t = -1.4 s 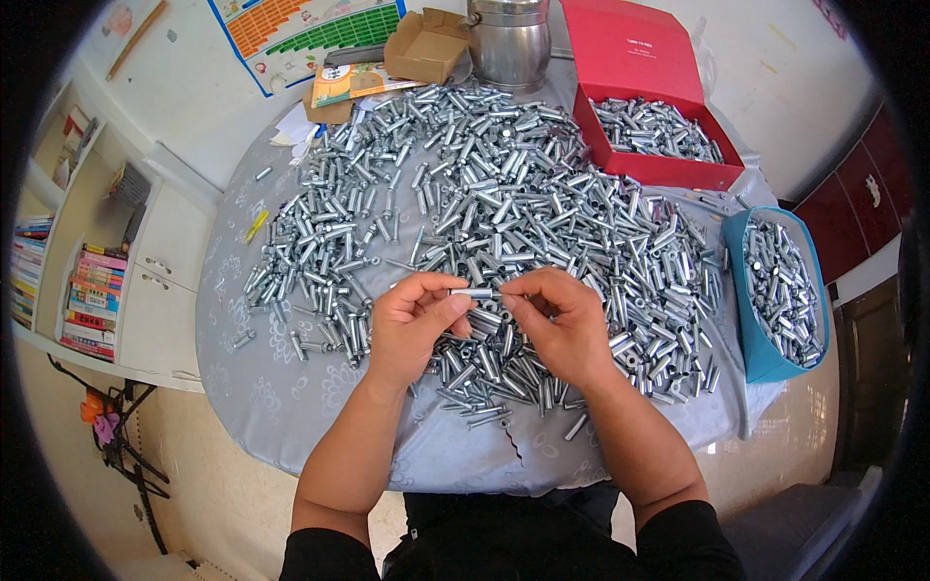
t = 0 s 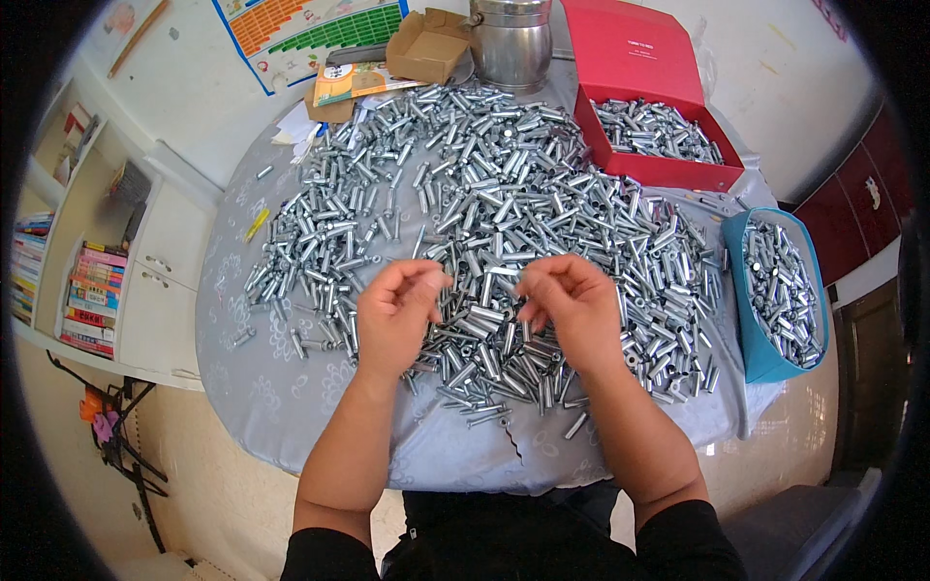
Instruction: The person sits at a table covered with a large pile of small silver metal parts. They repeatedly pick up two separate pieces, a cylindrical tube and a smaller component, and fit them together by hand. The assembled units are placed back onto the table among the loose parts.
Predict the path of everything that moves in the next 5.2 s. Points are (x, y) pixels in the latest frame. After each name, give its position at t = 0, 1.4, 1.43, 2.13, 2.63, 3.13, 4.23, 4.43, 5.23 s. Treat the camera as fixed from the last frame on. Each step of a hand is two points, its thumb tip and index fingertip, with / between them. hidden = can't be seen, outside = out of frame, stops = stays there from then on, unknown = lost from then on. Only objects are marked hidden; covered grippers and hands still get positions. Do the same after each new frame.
silver metal tube: hidden (438, 281) (440, 278) (460, 275) (474, 302) (482, 298) (478, 295) stops
left hand: (436, 277)/(439, 270) (438, 293)/(438, 274) (438, 291)/(438, 270) (460, 303)/(458, 261) (470, 314)/(471, 289) (468, 307)/(474, 294) (468, 306)/(473, 285) stops
right hand: (536, 271)/(531, 272) (563, 258)/(554, 245) (562, 259)/(553, 245) (533, 275)/(526, 266) (506, 298)/(500, 308) (510, 297)/(503, 283) stops

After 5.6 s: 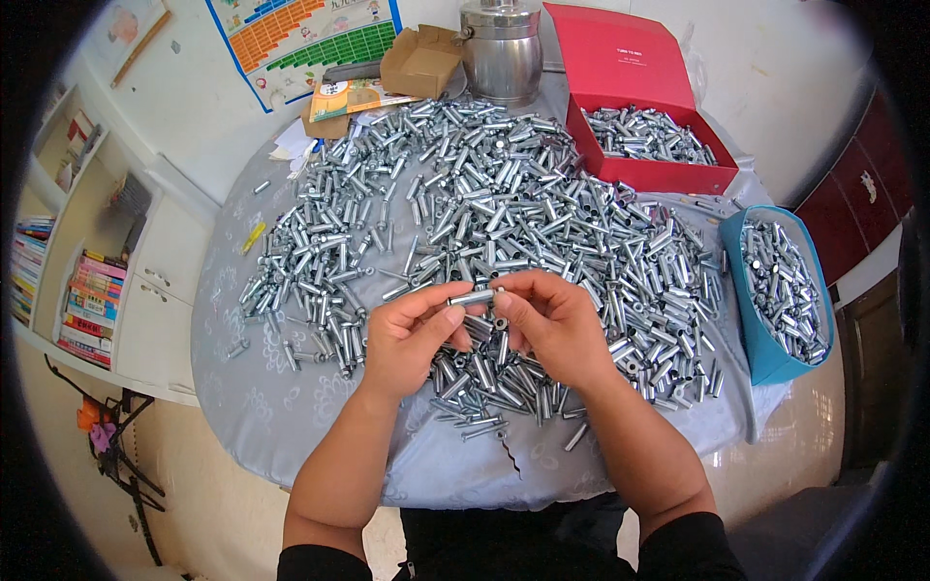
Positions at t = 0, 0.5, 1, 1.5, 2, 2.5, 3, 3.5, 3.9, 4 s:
silver metal tube: (472, 298) (475, 294) (481, 295) (475, 305) (474, 299) (484, 301) (476, 295) (491, 287) hidden hidden
left hand: (454, 310)/(465, 286) (454, 304)/(468, 284) (451, 298)/(464, 286) (446, 292)/(452, 317) (446, 289)/(454, 316) (458, 303)/(462, 295) (463, 309)/(464, 291) (458, 304)/(459, 296) (395, 276)/(402, 271) (386, 286)/(391, 285)
right hand: (500, 303)/(494, 291) (504, 298)/(497, 290) (503, 303)/(502, 282) (504, 313)/(499, 285) (500, 309)/(498, 287) (496, 316)/(493, 290) (503, 302)/(499, 282) (508, 293)/(509, 277) (556, 263)/(555, 252) (588, 250)/(592, 229)

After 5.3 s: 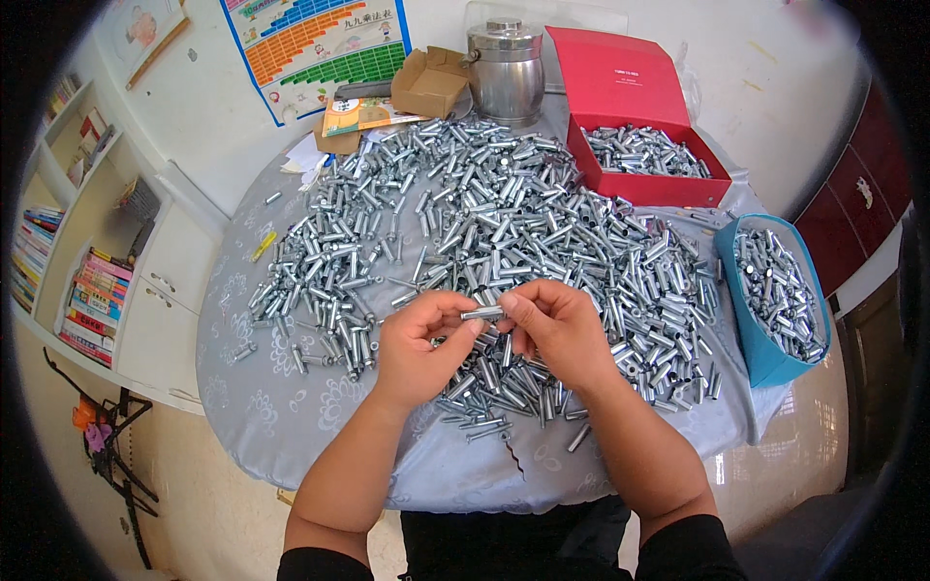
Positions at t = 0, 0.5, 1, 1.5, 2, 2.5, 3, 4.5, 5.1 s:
silver metal tube: (484, 312) (486, 304) (486, 305) (484, 301) (484, 301) (486, 303) (484, 300) (487, 293) (497, 289)
left hand: (473, 322)/(475, 302) (467, 308)/(477, 302) (467, 310)/(476, 300) (460, 301)/(471, 300) (459, 301)/(470, 298) (464, 303)/(474, 301) (461, 301)/(471, 297) (460, 301)/(467, 287) (459, 300)/(458, 292)
right hand: (509, 297)/(503, 310) (507, 297)/(503, 294) (506, 301)/(504, 312) (506, 305)/(502, 304) (503, 308)/(500, 295) (505, 304)/(502, 293) (505, 304)/(501, 296) (521, 292)/(521, 272) (523, 287)/(524, 274)

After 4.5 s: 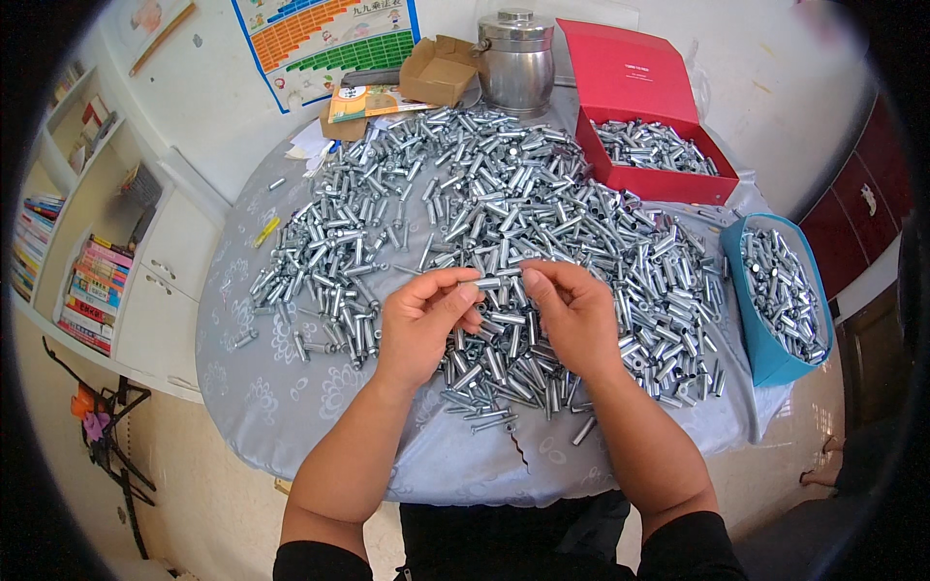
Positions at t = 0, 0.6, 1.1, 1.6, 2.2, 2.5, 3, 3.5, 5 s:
silver metal tube: hidden hidden hidden hidden hidden hidden (441, 320) (493, 300) (494, 292)
left hand: (468, 290)/(475, 276) (467, 288)/(466, 281) (472, 294)/(478, 278) (465, 288)/(472, 276) (417, 278)/(422, 275) (419, 359)/(411, 354) (451, 333)/(445, 323) (482, 318)/(486, 295) (475, 297)/(481, 291)
right hand: (530, 282)/(530, 262) (533, 276)/(534, 264) (518, 291)/(516, 272) (533, 275)/(537, 255) (599, 247)/(609, 216) (570, 255)/(565, 239) (560, 259)/(554, 248) (520, 282)/(517, 301) (513, 292)/(510, 286)

